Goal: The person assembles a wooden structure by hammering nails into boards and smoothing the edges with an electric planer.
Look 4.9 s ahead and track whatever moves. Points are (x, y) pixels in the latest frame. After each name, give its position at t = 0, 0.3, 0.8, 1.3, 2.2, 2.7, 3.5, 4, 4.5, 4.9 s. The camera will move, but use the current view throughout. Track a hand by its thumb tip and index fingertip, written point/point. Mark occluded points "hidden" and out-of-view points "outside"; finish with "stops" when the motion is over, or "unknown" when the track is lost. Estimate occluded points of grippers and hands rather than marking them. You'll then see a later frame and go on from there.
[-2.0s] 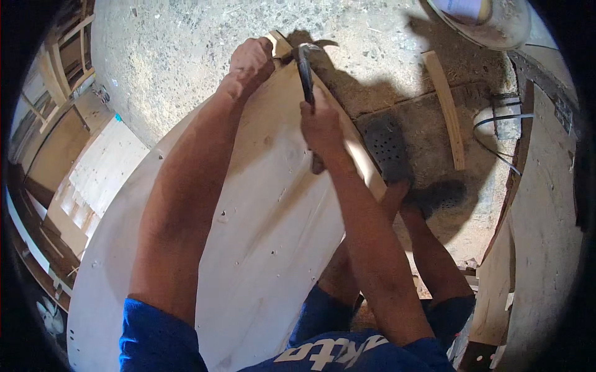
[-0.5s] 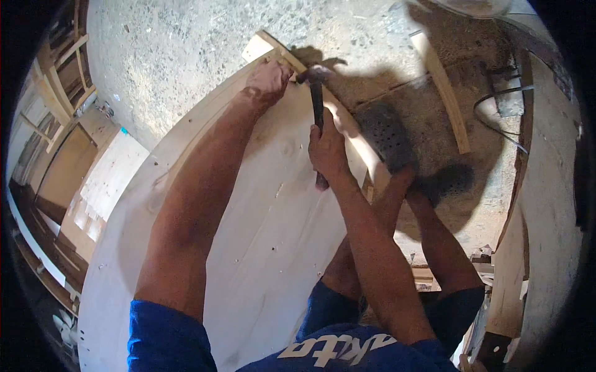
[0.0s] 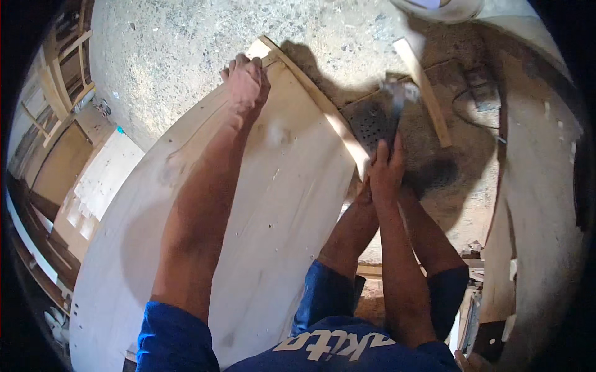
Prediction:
claw hammer: (392, 126) (425, 197) (445, 189) hidden hidden hidden (56, 66) (56, 71) (81, 139) (91, 162)
long steel nail: (293, 104) (298, 129) (316, 218) outside (55, 111) (76, 122) (91, 173) (114, 221) (127, 241) (129, 241)
left hand: (262, 67)/(257, 66) (295, 144)/(289, 141) (311, 232)/(311, 226) (93, 14)/(113, 26) (47, 133)/(55, 138) (71, 138)/(76, 138) (89, 183)/(92, 182) (109, 250)/(111, 251) (124, 241)/(130, 242) (128, 241)/(130, 242)
right hand: (381, 143)/(389, 135) (412, 212)/(420, 202) (444, 224)/(455, 193) unknown

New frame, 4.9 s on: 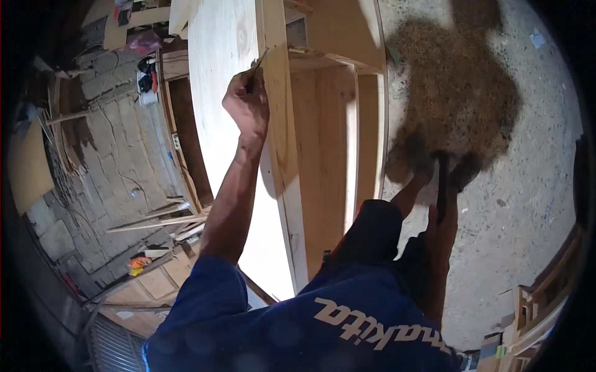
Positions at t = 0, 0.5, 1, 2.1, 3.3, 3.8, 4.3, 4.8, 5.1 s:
claw hammer: (441, 198) (400, 111) (341, 70) (386, 103) (359, 256) (311, 251) (375, 276) (339, 269) (374, 277)
long steel nail: (260, 60) (273, 49) (279, 45) (273, 42) (289, 228) (289, 230) (292, 230) (295, 229) (289, 230)
left hand: (260, 71)/(258, 73) (271, 62)/(271, 59) (273, 60)/(275, 59) (268, 57)/(268, 55) (288, 242)/(286, 239) stops
right hand: (439, 204)/(451, 189) (389, 120)/(405, 106) (326, 86)/(348, 65) (365, 116)/(376, 100) (351, 269)/(365, 253) (316, 263)/(322, 248) (357, 282)/(356, 266) (338, 291)/(333, 279) (337, 277)/(341, 262)

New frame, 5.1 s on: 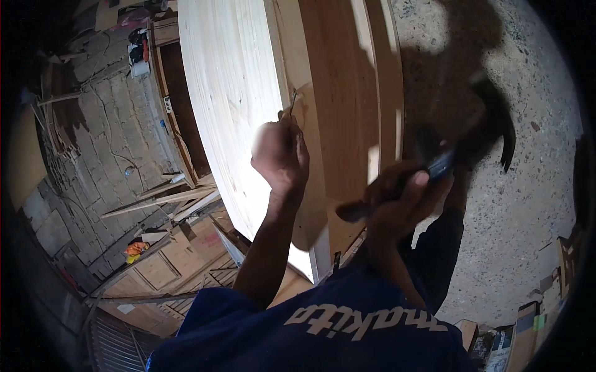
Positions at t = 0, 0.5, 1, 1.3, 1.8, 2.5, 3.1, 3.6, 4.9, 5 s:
claw hammer: (447, 160) (399, 143) (460, 134) (419, 146) (335, 149) (476, 145) outside hidden hidden hidden
long steel nail: (292, 102) (287, 96) (293, 100) (298, 97) (288, 106) (279, 108) outside hidden hidden hidden
left hand: (293, 122)/(293, 119) (284, 118)/(284, 115) (295, 122)/(292, 121) (295, 123)/(293, 117) (289, 121)/(289, 118) (275, 120)/(278, 124) outside/(235, 3) unknown
right hand: (384, 170)/(384, 149) (387, 161)/(396, 139) (447, 156)/(454, 126) (391, 159)/(399, 144) (342, 164)/(349, 140) (470, 154)/(480, 140) outside unknown

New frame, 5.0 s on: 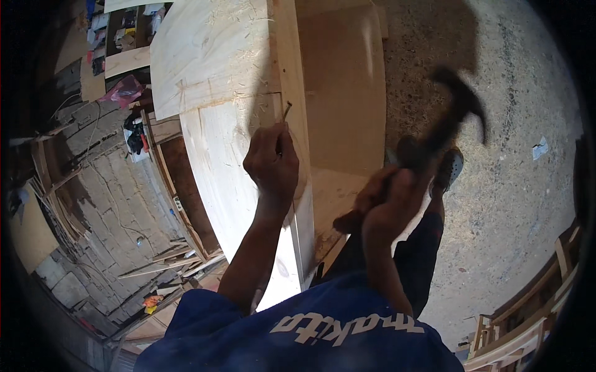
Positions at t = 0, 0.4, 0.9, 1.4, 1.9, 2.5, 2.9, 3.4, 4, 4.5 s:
claw hammer: (428, 147) (391, 159) (409, 153) (366, 151) (339, 151) (399, 150) (382, 146) (442, 144) (324, 130) (407, 98)
long steel nail: (286, 112) (284, 109) (283, 109) (284, 110) (284, 110) (276, 106) (278, 81) (287, 78) stops
left hand: (283, 128)/(282, 130) (276, 117)/(273, 124) (277, 120)/(274, 126) (278, 124)/(276, 128) (279, 122)/(276, 125) (267, 118)/(263, 124) (271, 96)/(268, 98) (282, 93)/(281, 93) (283, 95)/(281, 95) (276, 88)/(271, 90)
right hand: (402, 172)/(408, 148) (381, 178)/(390, 155) (389, 175)/(410, 156) (354, 177)/(366, 151) (336, 170)/(343, 153) (388, 166)/(394, 147) (372, 166)/(381, 144) (408, 151)/(415, 135) (345, 144)/(350, 131) (401, 117)/(403, 108)

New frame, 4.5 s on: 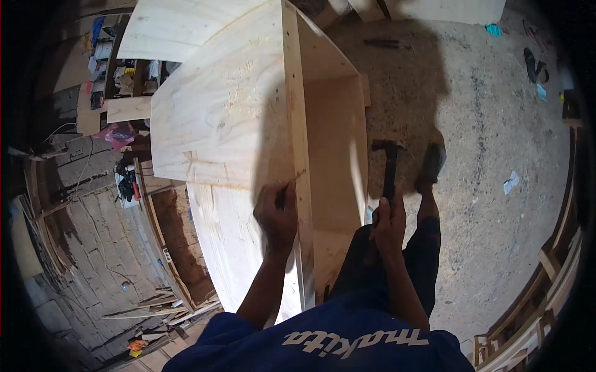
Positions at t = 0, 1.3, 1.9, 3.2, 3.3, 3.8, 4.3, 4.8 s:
claw hammer: (389, 184) (440, 73) (402, 15) (398, 5) (395, 8) (375, 0) outside outside
long steel nail: (298, 176) (300, 44) hidden (280, 6) (276, 7) (285, 18) stops
left hand: (290, 185)/(285, 186) (291, 50)/(287, 49) (308, 43)/(304, 44) (275, 6)/(270, 9) (274, 7)/(268, 9) (279, 18)/(275, 19) (279, 17)/(278, 18) (281, 14)/(279, 14)
right hand: (384, 202)/(386, 191) (435, 77)/(439, 78) (400, 16)/(402, 21) (403, 4)/(399, 5) (402, 5)/(398, 6) outside/(379, 1) outside outside

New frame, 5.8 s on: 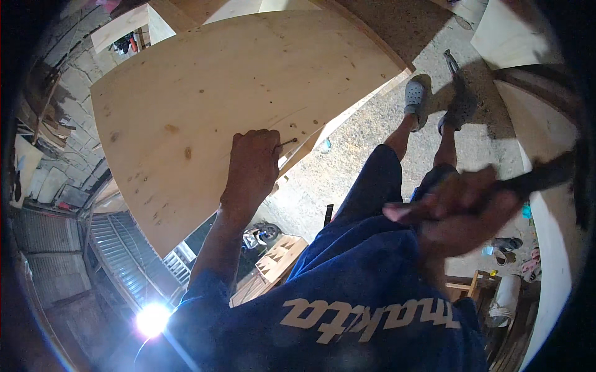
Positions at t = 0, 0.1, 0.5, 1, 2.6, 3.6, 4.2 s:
claw hammer: (521, 184) (343, 172) (442, 136) (487, 118) (320, 107) (401, 53) (372, 80)
long steel nail: (288, 141) (289, 140) (282, 129) (282, 131) (265, 105) (251, 79) (220, 50)
left hand: (279, 148)/(274, 150) (280, 147)/(275, 149) (274, 134)/(269, 138) (275, 138)/(270, 139) (255, 113)/(251, 116) (237, 83)/(235, 84) (212, 55)/(207, 56)
right hand: (500, 191)/(468, 198) (348, 195)/(341, 197) (434, 147)/(442, 121) (468, 136)/(460, 109) (316, 133)/(326, 106) (352, 67)/(354, 47) (369, 91)/(377, 69)

